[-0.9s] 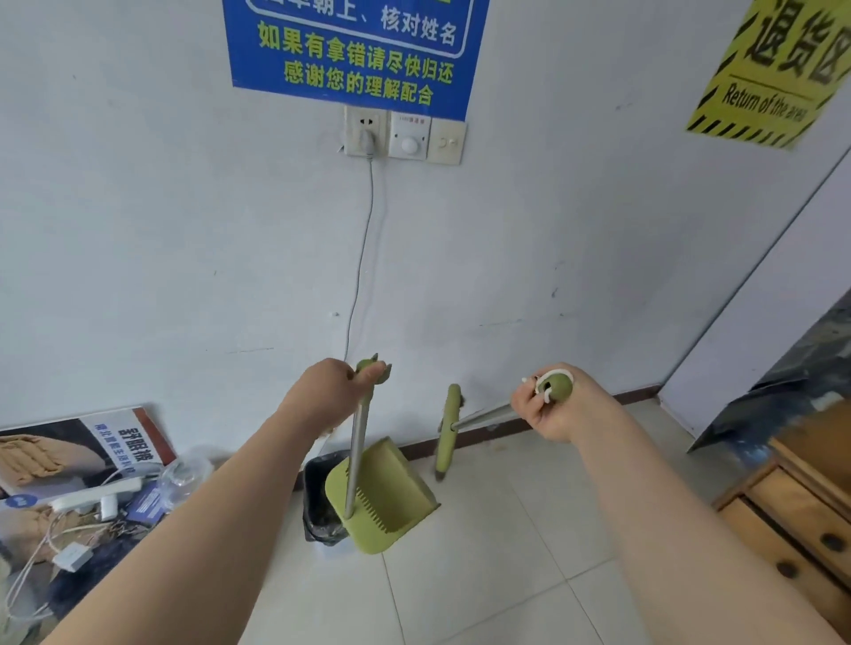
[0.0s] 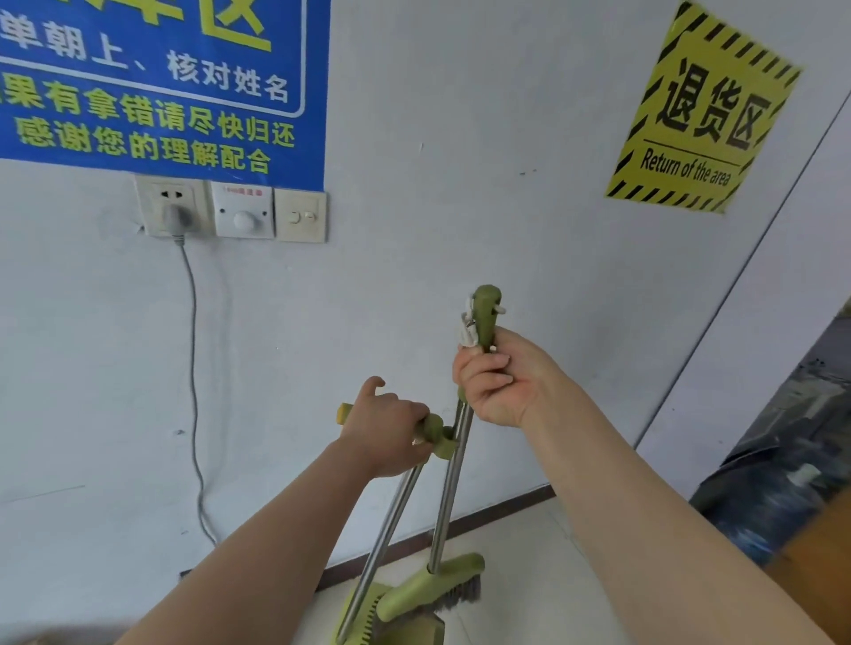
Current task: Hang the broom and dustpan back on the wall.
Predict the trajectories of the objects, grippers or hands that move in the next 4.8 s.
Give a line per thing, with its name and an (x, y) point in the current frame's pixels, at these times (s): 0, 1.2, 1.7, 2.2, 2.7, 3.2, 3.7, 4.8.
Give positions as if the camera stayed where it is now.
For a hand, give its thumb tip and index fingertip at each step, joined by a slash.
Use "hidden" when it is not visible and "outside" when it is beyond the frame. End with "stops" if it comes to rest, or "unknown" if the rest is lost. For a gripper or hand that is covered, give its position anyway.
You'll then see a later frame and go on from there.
green broom with metal handle: (451, 479) (478, 354) (524, 327) (547, 309) (541, 297) (506, 298) (501, 283) (492, 284)
green long-handled dustpan: (375, 559) (423, 417) (474, 388) (509, 383) (505, 373) (487, 360) (480, 344) (473, 342)
left hand: (428, 435)/(411, 434) (466, 352)/(453, 356) (515, 340)/(494, 341) (542, 334)/(515, 334) (529, 327)/(507, 332) (498, 325)/(487, 336) (493, 311)/(482, 322) (487, 313)/(475, 323)
right hand: (463, 328)/(475, 342) (498, 261)/(500, 285) (543, 249)/(549, 268) (554, 241)/(560, 259) (544, 238)/(555, 250) (542, 201)/(538, 201) (535, 169)/(529, 171) (528, 172)/(524, 176)

